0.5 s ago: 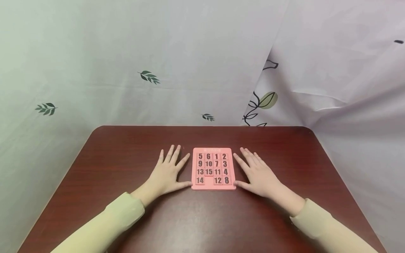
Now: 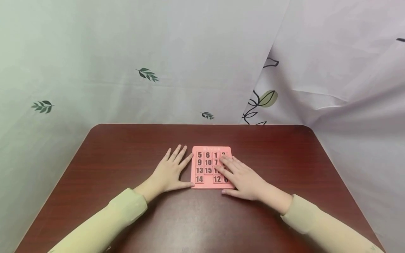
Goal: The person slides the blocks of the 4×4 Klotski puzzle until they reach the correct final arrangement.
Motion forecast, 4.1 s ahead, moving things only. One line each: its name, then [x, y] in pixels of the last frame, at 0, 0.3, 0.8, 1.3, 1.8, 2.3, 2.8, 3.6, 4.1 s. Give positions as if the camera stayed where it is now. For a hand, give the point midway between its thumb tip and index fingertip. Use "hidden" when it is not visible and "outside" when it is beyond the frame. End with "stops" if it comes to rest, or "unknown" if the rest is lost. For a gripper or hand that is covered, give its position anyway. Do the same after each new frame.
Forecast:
pink number 15 tile: [208, 170] [208, 172] [209, 175] [209, 180] stops
pink number 10 tile: [208, 162] [208, 162] [208, 162] [208, 162] [208, 164] [208, 164] [208, 164] [208, 171] [208, 171]
right hand: [216, 181] [211, 183] [211, 187] [211, 191] [210, 177] [210, 179] [209, 177] [209, 185] [209, 166]

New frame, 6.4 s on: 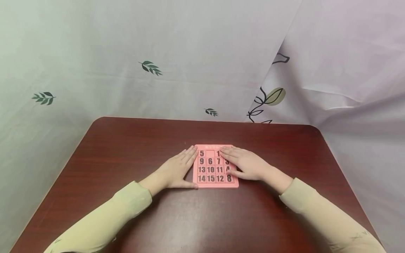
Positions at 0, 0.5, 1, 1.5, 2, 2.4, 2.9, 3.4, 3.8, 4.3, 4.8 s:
pink number 15 tile: [211, 179] [211, 179] [211, 179] [211, 179] [211, 179] [211, 179] [211, 179] [211, 179] [211, 179] [210, 179] [202, 178]
pink number 13 tile: [202, 169] [202, 169] [202, 169] [202, 169] [202, 169] [202, 169] [202, 163] stops
pink number 14 tile: [202, 179] [202, 179] [202, 179] [202, 179] [202, 179] [202, 179] [202, 179] [202, 178] [202, 170] stops
right hand: [220, 164] [212, 165] [203, 165] [207, 167] [201, 167] [202, 172] [202, 174] [202, 192] [201, 183] [214, 191] [211, 191]

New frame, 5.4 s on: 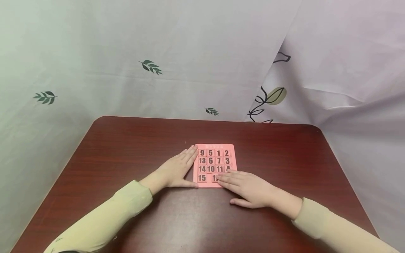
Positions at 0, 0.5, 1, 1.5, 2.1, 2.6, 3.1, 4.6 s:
pink number 4 tile: [228, 169] [228, 169] [228, 169] [228, 169] [229, 177] stops
pink number 3 tile: [227, 161] [227, 161] [227, 161] [227, 161] [227, 161] [227, 161] [228, 169] [228, 168]
right hand: [221, 194] [225, 193] [229, 192] [229, 185] [232, 192] [230, 174] [231, 182] [220, 163]

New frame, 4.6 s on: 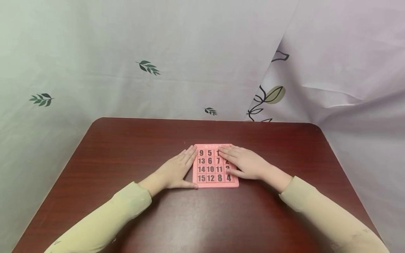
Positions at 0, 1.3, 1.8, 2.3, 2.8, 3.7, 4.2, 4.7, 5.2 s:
pink number 5 tile: [209, 153] [210, 152] [218, 153] hidden hidden hidden [217, 152] stops
pink number 13 tile: [202, 161] [202, 161] [202, 161] [202, 161] [202, 161] [201, 153] stops
right hand: [220, 164] [208, 162] [215, 162] [202, 162] [210, 162] [202, 162] [202, 179] [202, 172] [203, 181]

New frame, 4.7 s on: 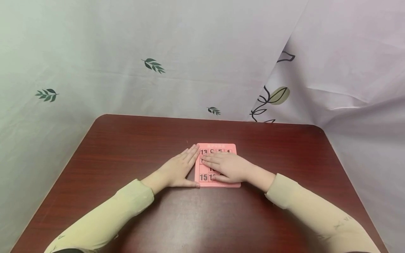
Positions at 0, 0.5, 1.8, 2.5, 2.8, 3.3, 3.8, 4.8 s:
pink number 15 tile: [204, 177] [204, 177] [204, 168] stops
pink number 12 tile: [213, 178] [213, 178] hidden [212, 178] [212, 177] [206, 177] stops
right hand: [204, 171] [205, 180] [205, 183] [211, 188] [212, 189] [211, 191] [219, 189] [230, 189]

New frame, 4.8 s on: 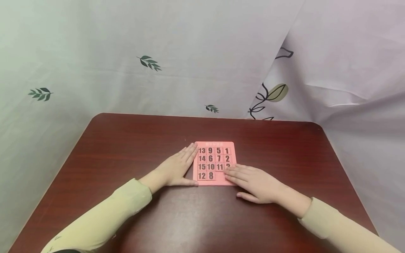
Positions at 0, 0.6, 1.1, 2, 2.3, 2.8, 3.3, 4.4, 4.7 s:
pink number 4 tile: [228, 176] [220, 176] stops
pink number 3 tile: [228, 167] [228, 167] [228, 167] [229, 176] stops
pink number 2 tile: [227, 159] [227, 159] [227, 159] [228, 162] [229, 167] stops
pink number 1 tile: [227, 151] [227, 151] [227, 151] [227, 151] [227, 151] [227, 151] [227, 159] [227, 159] hidden
right hand: [228, 188] [225, 188] [231, 184] [229, 176] [230, 179] [227, 163] [227, 170] [223, 161] [222, 161]

